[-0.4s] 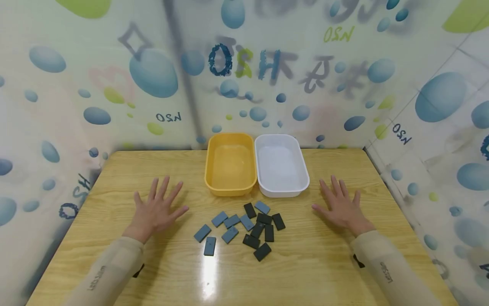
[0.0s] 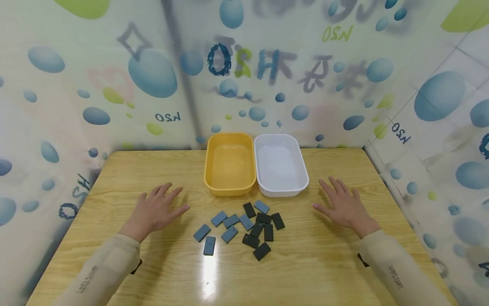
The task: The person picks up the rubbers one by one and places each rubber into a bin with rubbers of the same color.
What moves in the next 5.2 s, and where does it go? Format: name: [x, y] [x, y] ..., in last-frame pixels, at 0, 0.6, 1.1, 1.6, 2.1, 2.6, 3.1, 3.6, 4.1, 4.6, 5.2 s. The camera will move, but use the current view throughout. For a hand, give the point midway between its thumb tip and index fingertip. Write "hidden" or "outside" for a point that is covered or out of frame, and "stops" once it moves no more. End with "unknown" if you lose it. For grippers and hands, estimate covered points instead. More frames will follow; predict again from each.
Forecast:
black rubber: [278, 221] [278, 221] [278, 221] [276, 219] [276, 219] [276, 219] [280, 216] [282, 202] [277, 185] [270, 173] [267, 177]
left hand: [181, 198] [195, 215] [204, 222] [220, 227] [232, 229] [237, 232] [241, 232] [245, 230] stops
right hand: [313, 193] [302, 209] [276, 217] [272, 218] [271, 218] [271, 219] [275, 218] [276, 202] [272, 187] [265, 174] [262, 180]

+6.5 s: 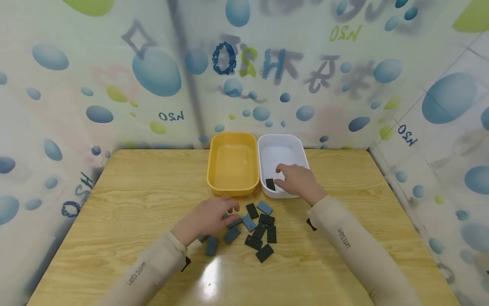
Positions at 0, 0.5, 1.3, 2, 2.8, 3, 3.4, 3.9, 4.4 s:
left hand: [234, 216] [218, 208] [217, 214] [221, 219] [222, 222] [222, 222] [221, 221] [223, 220] [226, 218]
right hand: [272, 178] [273, 188] [270, 207] [270, 216] stops

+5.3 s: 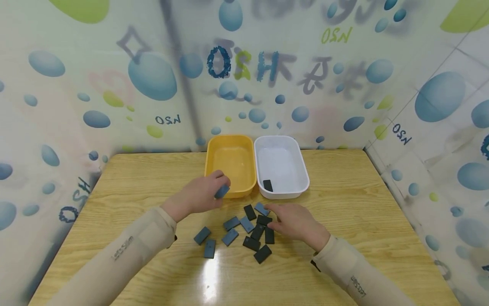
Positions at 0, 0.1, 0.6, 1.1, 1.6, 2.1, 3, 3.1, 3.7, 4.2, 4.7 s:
blue rubber: [222, 192] [221, 189] [221, 178] [224, 175] hidden hidden [218, 184] stops
left hand: [222, 195] [221, 192] [220, 180] [221, 178] [220, 181] [218, 182] [225, 173] [226, 173] [240, 197] [235, 212] [229, 218]
right hand: [263, 217] [261, 217] [259, 216] [259, 216] [261, 216] [261, 215] [262, 215] [262, 215] [262, 215] [258, 214] [248, 209]

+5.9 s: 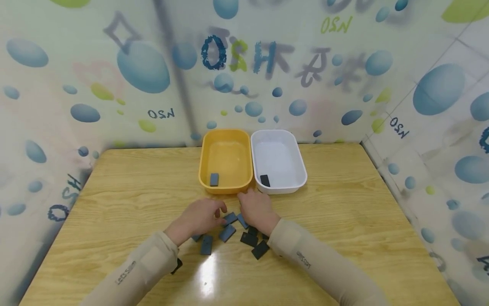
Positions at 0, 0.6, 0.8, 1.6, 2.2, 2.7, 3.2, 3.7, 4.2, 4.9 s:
black rubber: hidden hidden hidden [240, 203] [250, 196] [259, 183] [269, 169] [270, 171] [271, 174] [271, 180]
right hand: [238, 204] [239, 203] [237, 203] [235, 203] [243, 197] [252, 183] [262, 170] [265, 172] [266, 175] [267, 177]

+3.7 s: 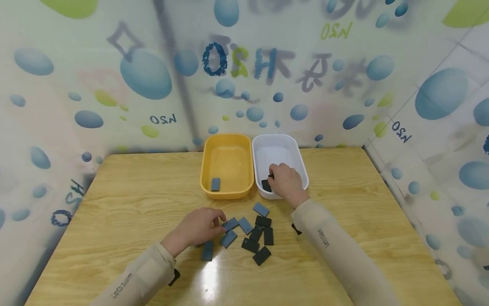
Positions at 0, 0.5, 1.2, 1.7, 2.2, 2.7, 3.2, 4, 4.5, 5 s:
black rubber: [271, 176] [272, 179] [272, 185] stops
blue rubber: [198, 243] [198, 243] [198, 243] [198, 243] [198, 243] [201, 237] [202, 235] [202, 235] [202, 233] [203, 227]
left hand: [221, 227] [220, 227] [218, 226] [216, 226] [206, 224] [202, 235] [202, 238] [200, 239] [201, 237] [202, 231]
right hand: [267, 177] [268, 179] [268, 182] [269, 181] [271, 179] [261, 187] [255, 208] [258, 215] [258, 218] [258, 220]

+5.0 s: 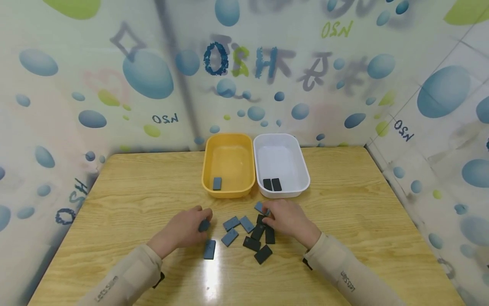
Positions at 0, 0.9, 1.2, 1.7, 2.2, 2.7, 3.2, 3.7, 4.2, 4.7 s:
blue rubber: [204, 225] [206, 207] [207, 197] [214, 185] [224, 177] [226, 173] [228, 177] hidden hidden hidden
left hand: [204, 229] [206, 210] [207, 200] [214, 187] [222, 178] [225, 175] [223, 181] stops

